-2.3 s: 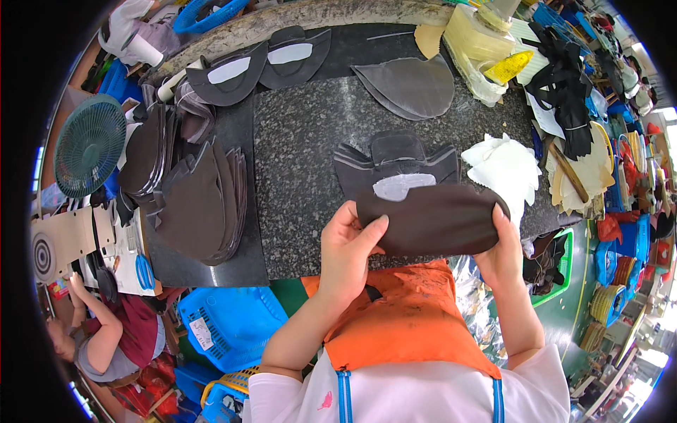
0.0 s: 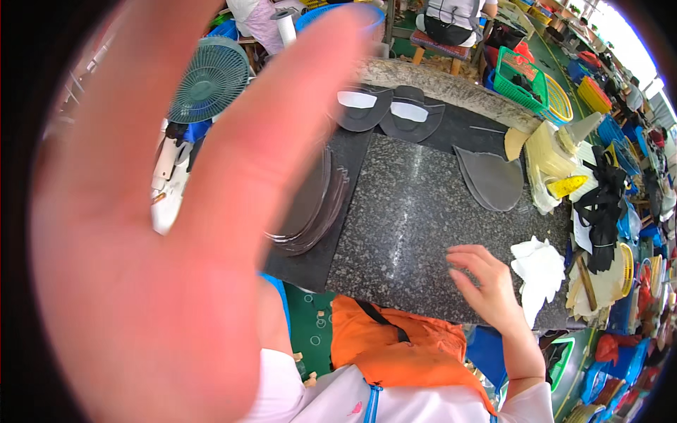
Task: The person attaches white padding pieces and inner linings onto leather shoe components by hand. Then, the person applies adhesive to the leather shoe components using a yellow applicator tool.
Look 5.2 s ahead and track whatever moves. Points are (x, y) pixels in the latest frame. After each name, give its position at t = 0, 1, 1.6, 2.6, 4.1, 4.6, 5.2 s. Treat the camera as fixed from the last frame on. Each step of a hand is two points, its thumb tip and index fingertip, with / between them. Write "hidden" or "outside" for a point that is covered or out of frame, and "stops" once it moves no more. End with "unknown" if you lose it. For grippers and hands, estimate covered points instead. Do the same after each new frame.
white serrated padding piece: hidden hidden hidden (522, 278) (479, 275) (460, 281) (449, 294)
left hand: (209, 206)/(243, 31) (312, 45)/outside (489, 188)/(457, 94) (516, 268)/(523, 253) (460, 305)/(468, 284) (446, 291)/(450, 285) (437, 285)/(445, 280)
right hand: (458, 278)/(458, 263) (453, 142)/(448, 139) (531, 291)/(547, 270) (519, 301)/(520, 295) (472, 294)/(473, 291) (461, 295)/(464, 295) (462, 309)/(461, 310)

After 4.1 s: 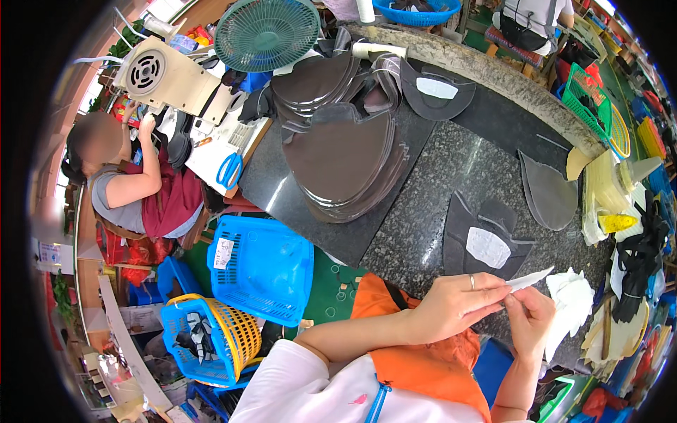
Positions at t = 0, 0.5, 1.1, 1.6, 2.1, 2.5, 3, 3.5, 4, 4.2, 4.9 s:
white serrated padding piece: (523, 282) (508, 281) (528, 289) (542, 299) (501, 270) (461, 247) (499, 273) (505, 269) (498, 285) stops
dark brown fabric lining: hidden hidden hidden hidden hidden hidden hidden (548, 193) (510, 288) (503, 288) (497, 275)
left hand: (494, 309)/(510, 289) (485, 291)/(490, 286) (477, 283)/(486, 279) (452, 307)/(465, 303) (437, 256)/(446, 245) (411, 238)/(417, 223) (453, 255)/(448, 250) (460, 313)/(491, 279) (479, 293)/(488, 275) (475, 283)/(482, 271) (472, 274)/(474, 270)
right hand: (507, 301)/(509, 298) (498, 299)/(501, 300) (495, 314)/(495, 315) (539, 316)/(534, 321) (498, 325)/(512, 289) (542, 301)/(534, 291) (495, 280)/(492, 285) (557, 238)/(561, 239) (495, 280)/(491, 281) (484, 282)/(480, 282) (485, 284)/(478, 286)

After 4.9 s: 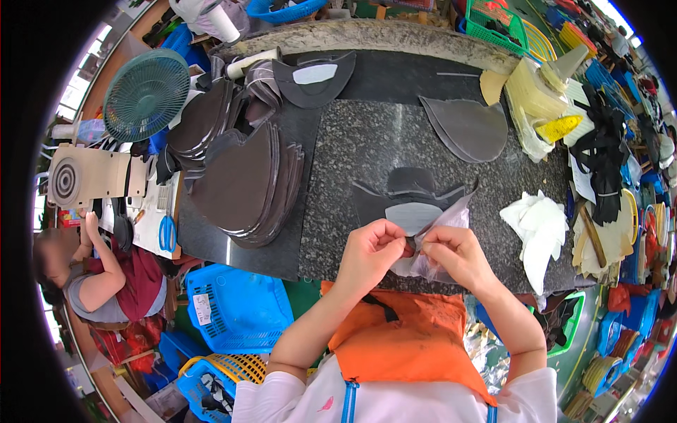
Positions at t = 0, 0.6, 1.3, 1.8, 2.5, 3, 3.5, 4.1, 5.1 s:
dark brown fabric lining: (442, 235) (427, 233) (422, 223) (398, 219) (445, 255) (433, 259) (413, 232) (237, 178) (237, 178)
left hand: (411, 245)/(414, 239) (381, 226)/(392, 221) (380, 188)/(388, 186) (391, 190)/(401, 186) (440, 322)/(456, 304) (383, 254)/(387, 240) (371, 211)/(361, 217) (428, 222)/(432, 173) (498, 303)/(520, 272)
right hand: (428, 250)/(424, 254) (435, 248)/(444, 256) (530, 245)/(528, 239) (448, 342)/(432, 335) (478, 234)/(445, 232) (481, 245)/(466, 234) (450, 217)/(454, 215) (479, 201)/(490, 199) (536, 236)/(536, 226)

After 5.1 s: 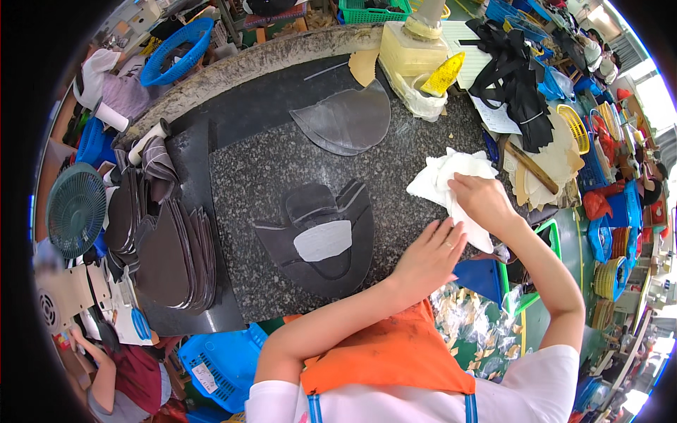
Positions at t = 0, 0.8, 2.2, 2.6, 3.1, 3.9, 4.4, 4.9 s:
white serrated padding piece: hidden (424, 210) (530, 206) (511, 206) (483, 201) (333, 276) (330, 272) (330, 264)
left hand: (448, 276)/(457, 238) (420, 220)/(418, 202) (406, 203)/(412, 206) (461, 232)/(479, 211) (472, 243)/(486, 216) (313, 277)/(308, 255) (308, 270)/(300, 260) (379, 291)/(370, 254)
right hand: (463, 194)/(459, 184) (438, 209)/(430, 206) (569, 217)/(564, 172) (523, 213)/(515, 194) (490, 206)/(489, 192) (371, 248)/(370, 233) (367, 234)/(371, 222) (389, 139)/(386, 137)

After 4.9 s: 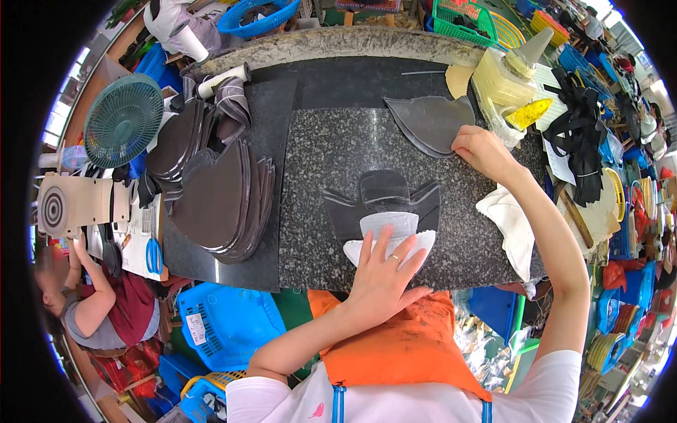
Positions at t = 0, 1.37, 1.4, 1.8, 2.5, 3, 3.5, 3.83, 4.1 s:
white serrated padding piece: (391, 250) (383, 273) (383, 273) (383, 273) (383, 273) hidden hidden hidden hidden
dark brown fabric lining: (436, 123) (370, 234) (379, 232) (355, 226) (414, 262) (380, 240) (389, 229) (384, 229) (379, 225)
left hand: (422, 289)/(426, 251) (357, 212)/(362, 205) (366, 212)/(369, 206) (323, 194)/(336, 194) (356, 242)/(392, 250) (341, 226)/(334, 229) (387, 251)/(385, 234) (415, 279)/(424, 238) (415, 280)/(419, 239)
right hand: (464, 152)/(461, 150) (392, 246)/(399, 239) (397, 232)/(403, 218) (492, 242)/(486, 233) (475, 243)/(419, 220) (423, 224)/(425, 199) (423, 215)/(426, 187) (439, 199)/(443, 167) (436, 217)/(436, 210)

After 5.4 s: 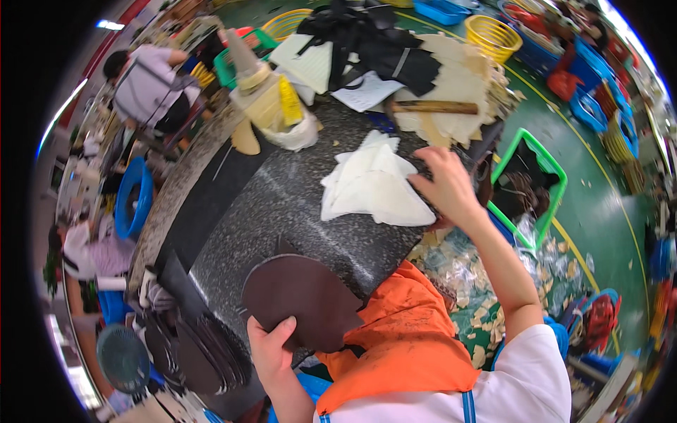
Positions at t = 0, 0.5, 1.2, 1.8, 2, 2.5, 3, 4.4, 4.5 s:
stack of gray-brown film-backed linings: (301, 301) (373, 291) (350, 277) (333, 270) (330, 261) (313, 285) (362, 292) hidden hidden
pile of white padding pieces: (372, 187) (358, 186) (367, 198) (367, 198) (367, 198) (367, 198) (367, 198) (386, 200) (389, 195)
thin rubber band: hidden hidden hidden hidden hidden (341, 254) (399, 260) hidden hidden
left hand: (294, 322)/(285, 299) (355, 311)/(351, 285) (334, 300)/(320, 268) (312, 272)/(307, 256) (305, 267)/(301, 253) (303, 276)/(307, 257) (373, 264)/(382, 257) (370, 205)/(343, 168) (375, 200)/(350, 168)
right hand: (412, 183)/(417, 158) (371, 180)/(336, 146) (367, 268)/(332, 239) (410, 132)/(407, 130) (411, 137)/(413, 135) (366, 264)/(359, 263) (383, 303)/(376, 214) (483, 189)/(484, 188) (481, 187)/(483, 186)

